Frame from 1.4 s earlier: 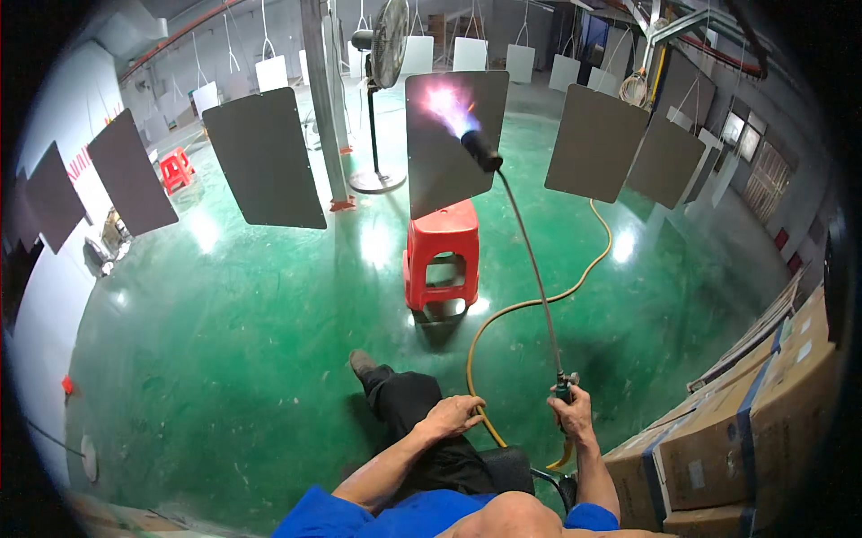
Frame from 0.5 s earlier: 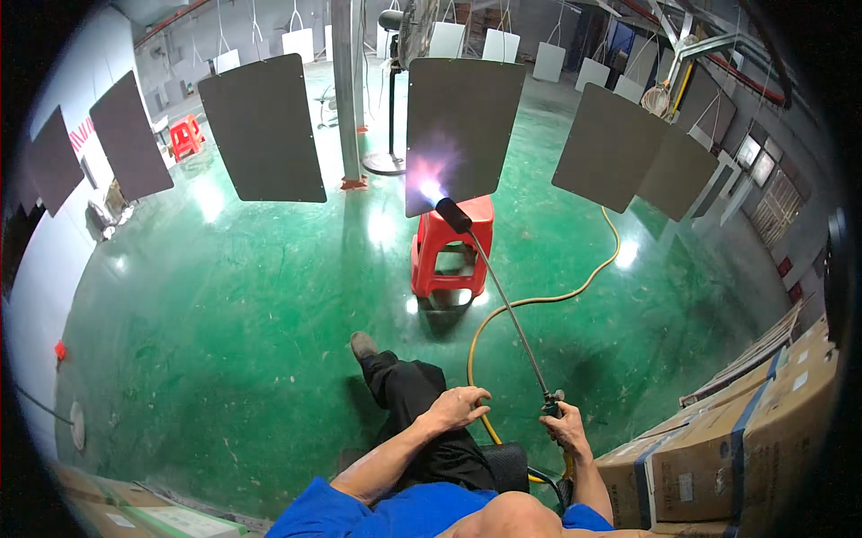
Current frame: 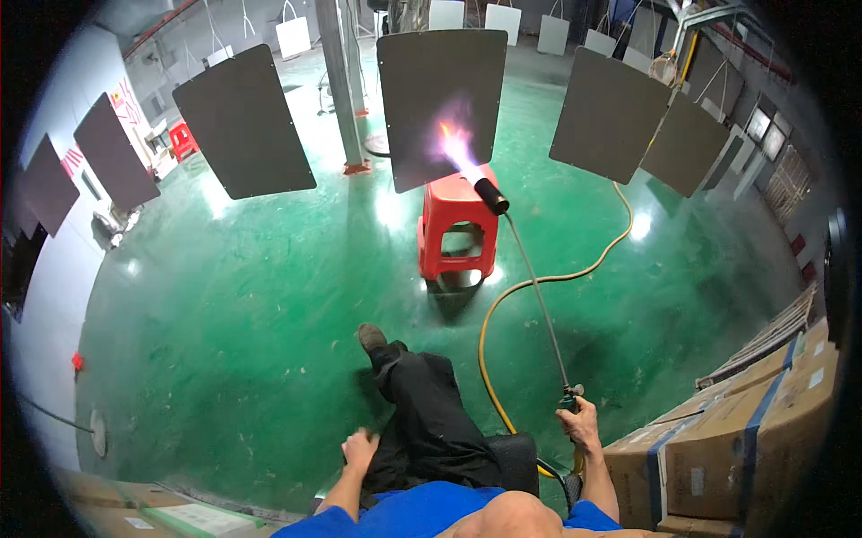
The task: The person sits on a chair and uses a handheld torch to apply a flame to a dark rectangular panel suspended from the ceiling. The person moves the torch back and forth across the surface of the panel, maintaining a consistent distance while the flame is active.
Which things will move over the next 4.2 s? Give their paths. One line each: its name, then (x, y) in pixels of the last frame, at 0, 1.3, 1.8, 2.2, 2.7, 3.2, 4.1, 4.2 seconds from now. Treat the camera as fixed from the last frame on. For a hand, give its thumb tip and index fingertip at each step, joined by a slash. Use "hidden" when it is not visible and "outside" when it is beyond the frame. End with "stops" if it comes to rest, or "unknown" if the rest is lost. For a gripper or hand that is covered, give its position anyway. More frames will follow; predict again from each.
long-wand gas torch: (540, 296) (522, 308) (539, 270) (546, 230) (493, 234) (483, 250) (456, 245) (441, 238)
left hand: (373, 426)/(368, 425) (350, 427)/(342, 415) (347, 438)/(339, 425) (364, 485)/(358, 472) (362, 522)/(359, 518) (364, 531)/(362, 529) (410, 533)/(399, 528) outside/(395, 531)
right hand: (559, 413)/(563, 408) (555, 408)/(562, 406) (563, 386)/(568, 383) (560, 368)/(565, 362) (534, 369)/(539, 363) (530, 383)/(533, 378) (514, 371)/(520, 365) (503, 363)/(511, 359)

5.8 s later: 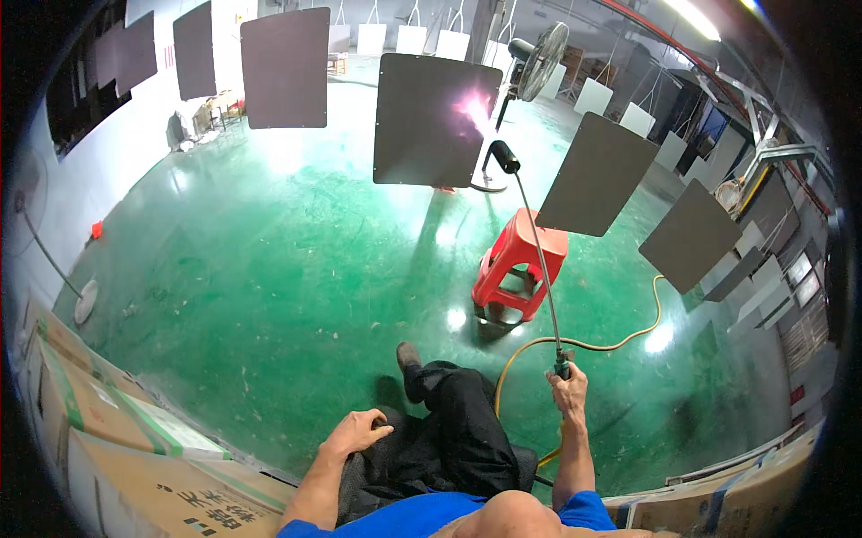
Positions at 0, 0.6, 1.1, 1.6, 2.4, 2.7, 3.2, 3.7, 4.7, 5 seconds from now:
long-wand gas torch: (541, 256) (496, 219) (527, 222) (485, 271) (602, 252) (588, 264) (554, 300) (567, 319) (581, 339) (592, 327)
right hand: (549, 375)/(558, 377) (528, 343)/(535, 337) (542, 345)/(548, 344) (517, 366)/(525, 363) (598, 371)/(606, 368) (592, 379)/(600, 381) (577, 401)/(584, 400) (582, 417)/(588, 416) (595, 431)/(602, 433) (593, 425)/(600, 427)

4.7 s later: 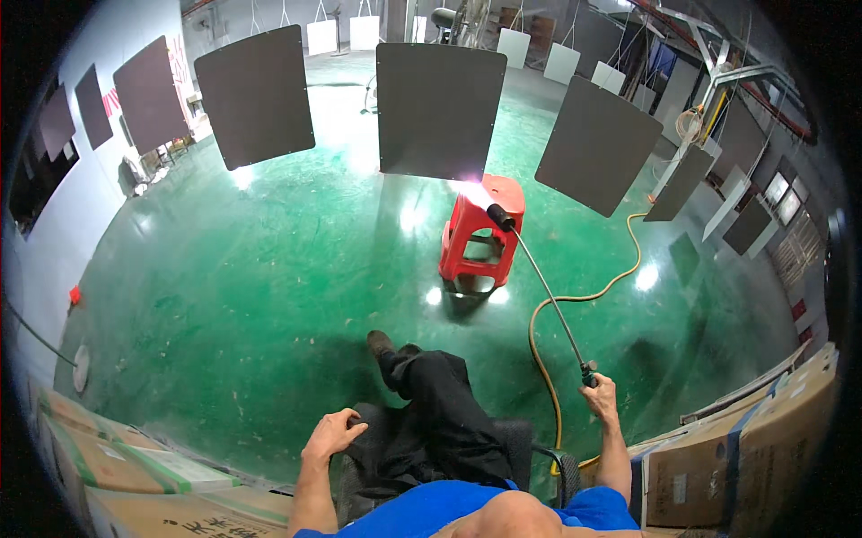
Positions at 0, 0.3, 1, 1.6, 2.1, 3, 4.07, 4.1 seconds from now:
long-wand gas torch: (550, 293) (558, 278) (534, 199) (476, 191) (493, 231) (422, 179) (469, 234) (467, 227)
right hand: (584, 387)/(593, 387) (581, 380)/(589, 382) (562, 322)/(572, 325) (523, 311)/(536, 311) (529, 332)/(538, 329) (478, 293)/(485, 284) (515, 344)/(525, 338) (515, 340)/(525, 335)

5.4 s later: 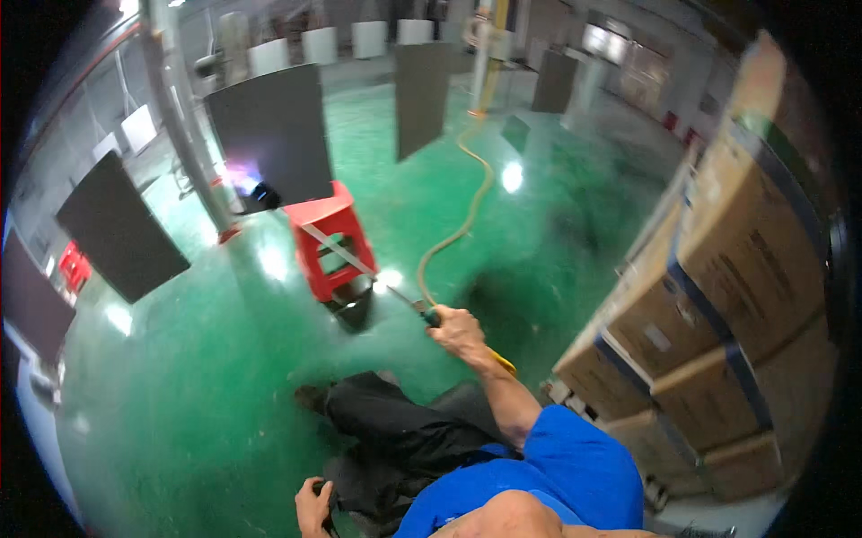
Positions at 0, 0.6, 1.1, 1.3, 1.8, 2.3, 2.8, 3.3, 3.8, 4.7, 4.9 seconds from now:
long-wand gas torch: (343, 254) (329, 257) (320, 240) (308, 250) (352, 285) (385, 277) (359, 215) (300, 232) (318, 273) (331, 295) (304, 299)
left hand: (329, 486)/(320, 484) (310, 496)/(299, 492) (335, 497)/(322, 496) (340, 494)/(330, 494) (343, 493)/(330, 489) (342, 494)/(329, 490) (342, 491)/(330, 488) stops
right hand: (426, 329)/(430, 317) (403, 334)/(404, 325) (405, 336)/(410, 320) (406, 330)/(411, 313) (443, 340)/(447, 325) (476, 342)/(481, 327) (455, 311)/(465, 299) (413, 306)/(420, 292) (427, 331)/(430, 312) (433, 343)/(435, 329) (411, 343)/(413, 328)

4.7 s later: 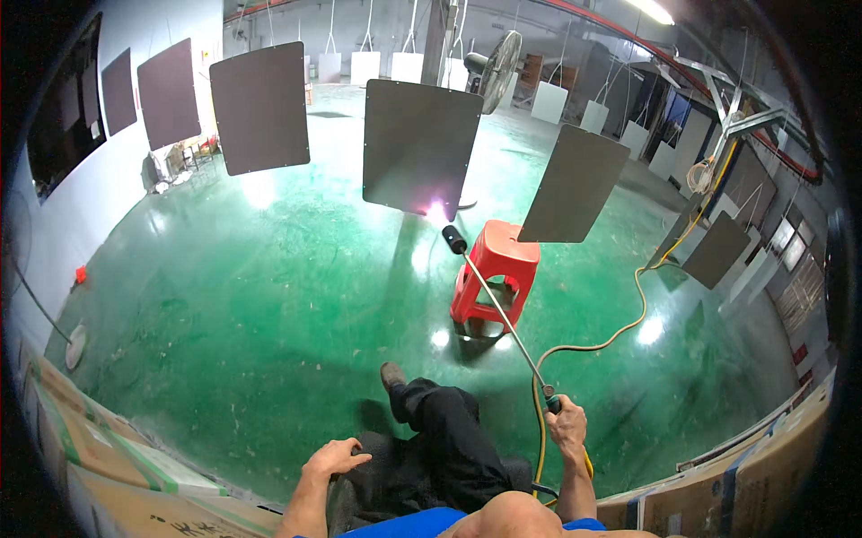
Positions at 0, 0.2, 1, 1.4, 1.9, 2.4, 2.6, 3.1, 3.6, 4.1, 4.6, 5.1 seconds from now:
long-wand gas torch: (504, 316) (482, 303) (554, 271) (587, 285) (550, 331) (554, 340) (565, 338) (601, 305) (584, 273) (578, 268) (577, 289) (535, 309)
left hand: (370, 458)/(357, 449) (372, 457)/(359, 449) (363, 457)/(350, 447) (361, 449)/(348, 438) (361, 425)/(348, 414) (360, 432)/(349, 424) stops
right hand: (547, 409)/(556, 400) (533, 397)/(542, 387) (566, 392)/(579, 393) (582, 403)/(592, 407) (558, 428)/(566, 431) (557, 427)/(563, 431) (563, 424)/(568, 427) (588, 405)/(593, 410) (581, 393)/(587, 397) (580, 383)/(586, 385) (576, 393)/(582, 393) (553, 410)/(558, 412)

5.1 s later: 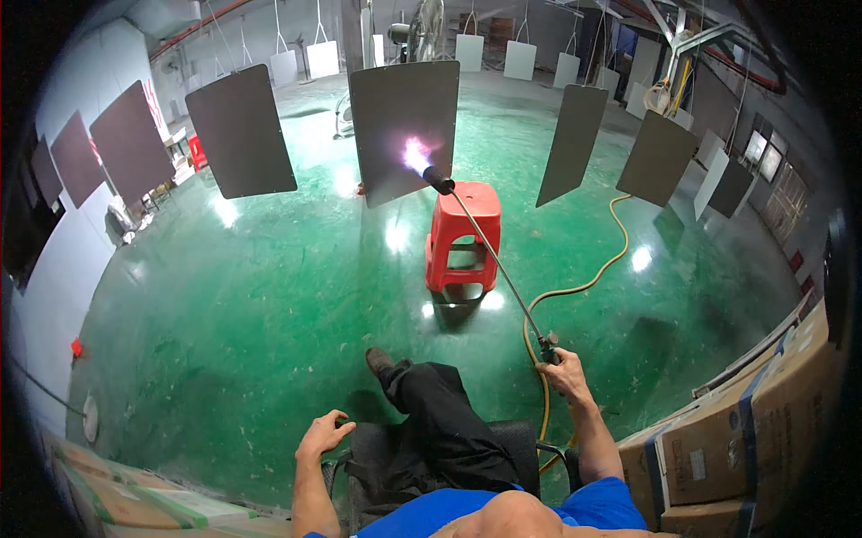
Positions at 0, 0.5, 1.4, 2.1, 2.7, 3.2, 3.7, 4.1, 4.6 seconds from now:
long-wand gas torch: (498, 264) (481, 221) (454, 279) (501, 244) (450, 194) (394, 241) (414, 276) (451, 241) (526, 213)
left hand: (353, 425)/(343, 417) (353, 424)/(342, 416) (351, 423)/(341, 416) (487, 424)/(506, 390) (502, 501)/(573, 468) (554, 467)/(579, 418) (427, 412)/(439, 371) (361, 419)/(352, 407) (363, 418)/(354, 406)
right hand: (540, 365)/(547, 365) (524, 341)/(532, 339) (513, 368)/(523, 366) (538, 343)/(546, 342) (501, 310)/(511, 307) (468, 333)/(480, 325) (483, 355)/(493, 347) (502, 341)/(513, 336) (554, 336)/(560, 333)

